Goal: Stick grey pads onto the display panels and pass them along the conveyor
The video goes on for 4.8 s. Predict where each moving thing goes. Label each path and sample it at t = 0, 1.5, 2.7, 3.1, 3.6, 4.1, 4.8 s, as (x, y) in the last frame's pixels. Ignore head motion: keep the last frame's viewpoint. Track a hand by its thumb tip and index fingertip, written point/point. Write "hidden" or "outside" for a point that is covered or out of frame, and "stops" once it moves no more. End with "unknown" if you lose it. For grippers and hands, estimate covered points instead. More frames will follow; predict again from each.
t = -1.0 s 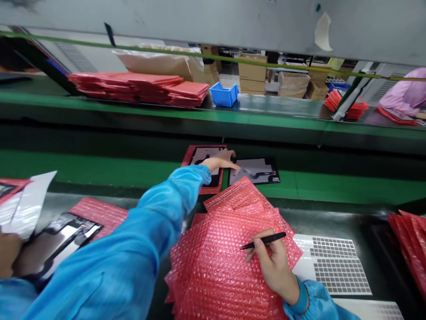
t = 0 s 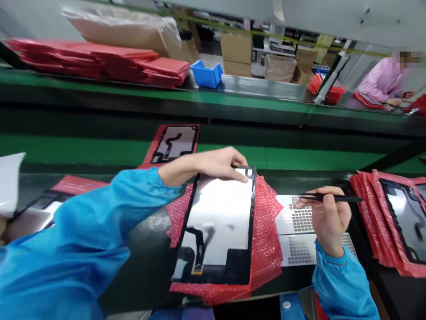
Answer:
black tweezers: (329, 197) (294, 196) (268, 201) (299, 221) (308, 253) (306, 250) (274, 206)
display panel with ribbon cable: (218, 226) (225, 227) (223, 231) (221, 222) (221, 219) (221, 220) (233, 228)
left hand: (246, 179)/(238, 170) (243, 227)/(249, 214) (243, 234)/(250, 213) (244, 232)/(249, 214) (243, 235)/(249, 217) (243, 234)/(249, 216) (232, 242)/(244, 218)
right hand: (326, 194)/(318, 192) (289, 192)/(289, 198) (260, 200)/(261, 205) (293, 220)/(293, 224) (299, 254)/(297, 263) (297, 250)/(297, 262) (267, 204)/(269, 211)

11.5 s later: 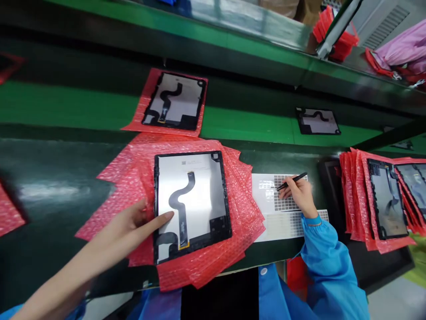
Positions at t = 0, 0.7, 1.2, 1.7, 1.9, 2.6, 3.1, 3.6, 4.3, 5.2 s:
black tweezers: (292, 181) (290, 181) (289, 179) (292, 176) (286, 169) (239, 165) (237, 165) (257, 160) (284, 234) (286, 227)
display panel with ribbon cable: (192, 204) (190, 187) (190, 187) (190, 187) (190, 187) (191, 195) (192, 195) (192, 196) (188, 197) (188, 197)
left hand: (177, 214)/(156, 219) (263, 224)/(269, 198) (263, 226)/(270, 198) (267, 227)/(272, 198) (267, 234)/(265, 206) (222, 213)/(223, 190) (223, 212)/(222, 187) (225, 209)/(222, 184) (248, 287)/(259, 249) (246, 292)/(258, 250)
right hand: (285, 177)/(282, 183) (281, 178)/(279, 183) (281, 175)/(280, 182) (288, 169)/(285, 179) (283, 160)/(278, 172) (231, 157)/(232, 171) (229, 157)/(231, 170) (253, 151)/(249, 163) (275, 233)/(272, 236) (280, 224)/(278, 231)

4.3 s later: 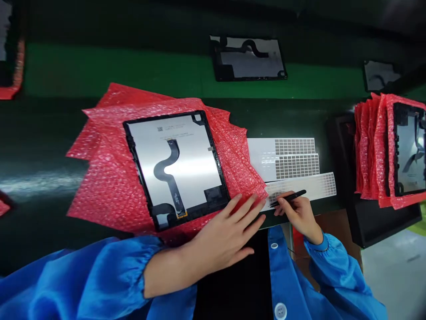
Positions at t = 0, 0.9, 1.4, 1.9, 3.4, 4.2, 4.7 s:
black tweezers: (288, 198) (290, 191) (141, 127) (147, 128) (215, 142) (295, 127) (250, 144)
display panel with ribbon cable: (176, 167) (176, 167) (192, 165) (203, 165) (197, 170) (219, 103) (217, 41)
display panel with ribbon cable: (248, 59) (248, 59) (248, 59) (248, 59) (248, 59) (248, 59) (136, 41)
red bubble wrap bag: (174, 172) (174, 172) (174, 172) (174, 172) (195, 179) (216, 104) (217, 40)
left hand: (254, 245)/(263, 213) (254, 248)/(262, 214) (210, 208)/(192, 166) (197, 205)/(202, 170) (147, 144)/(142, 162) (190, 45)/(176, 26) outside
right hand: (278, 198)/(276, 201) (283, 188)/(281, 195) (106, 117)/(149, 135) (121, 125)/(147, 138) (200, 142)/(201, 144) (283, 117)/(273, 118) (239, 145)/(230, 135)

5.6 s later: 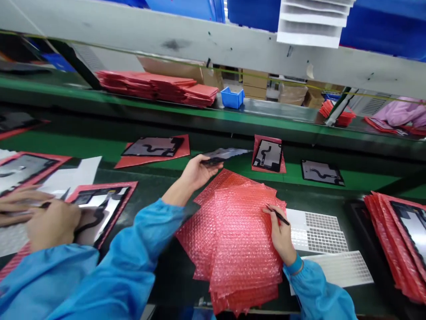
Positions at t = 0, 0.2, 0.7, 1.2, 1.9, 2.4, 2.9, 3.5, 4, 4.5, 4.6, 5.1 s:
black tweezers: (278, 215) (285, 212) (326, 213) (321, 210) (319, 212) (319, 212) (322, 212) (354, 215) (322, 216) (316, 218) stops
display panel with ribbon cable: (268, 155) (268, 155) (268, 155) (268, 155) (257, 153) (268, 156) stops
display panel with ribbon cable: (225, 156) (219, 192) (250, 219) stops
display panel with ribbon cable: (322, 172) (322, 172) (322, 172) (322, 172) (322, 172) (322, 172) (321, 180) (319, 189) (315, 190) stops
red bubble wrap bag: (268, 155) (268, 155) (268, 155) (268, 155) (257, 153) (269, 155) stops
left hand: (213, 155)/(220, 159) (232, 209)/(237, 223) (255, 271)/(264, 312) (276, 221)/(280, 216) (253, 168)/(237, 157) (273, 169)/(265, 165) unknown
right hand: (273, 213)/(267, 209) (282, 210)/(277, 205) (325, 210)/(321, 210) (316, 208)/(314, 212) (316, 209)/(311, 213) (316, 209)/(311, 212) (319, 208)/(314, 211) (353, 210)/(343, 212) (316, 214)/(314, 219) (310, 216)/(308, 220) stops

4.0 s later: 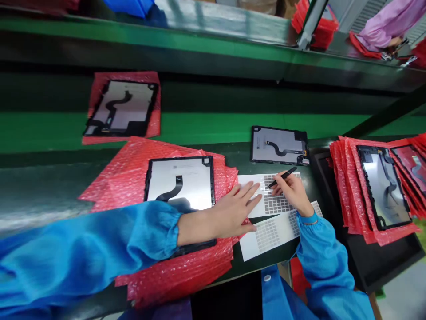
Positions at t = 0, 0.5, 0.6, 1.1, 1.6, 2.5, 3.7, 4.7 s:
black tweezers: (282, 177) (276, 180) (277, 179) (277, 178) (276, 178) (255, 171) (226, 168) (277, 221)
display panel with ribbon cable: (180, 196) (180, 196) (180, 196) (180, 196) (180, 196) (180, 196) (178, 202) (176, 204)
left hand: (258, 230)/(263, 198) (255, 236)/(264, 202) (255, 235)/(264, 202) (256, 234)/(263, 199) (256, 235)/(263, 199) (231, 244)/(225, 222) (214, 219)/(210, 190) (239, 287)/(247, 245)
right hand: (275, 176)/(274, 180) (268, 179)/(269, 182) (269, 179)/(269, 182) (268, 178)/(269, 182) (267, 177)/(270, 181) (249, 166)/(250, 174) (216, 165)/(222, 174) (268, 222)/(267, 224)

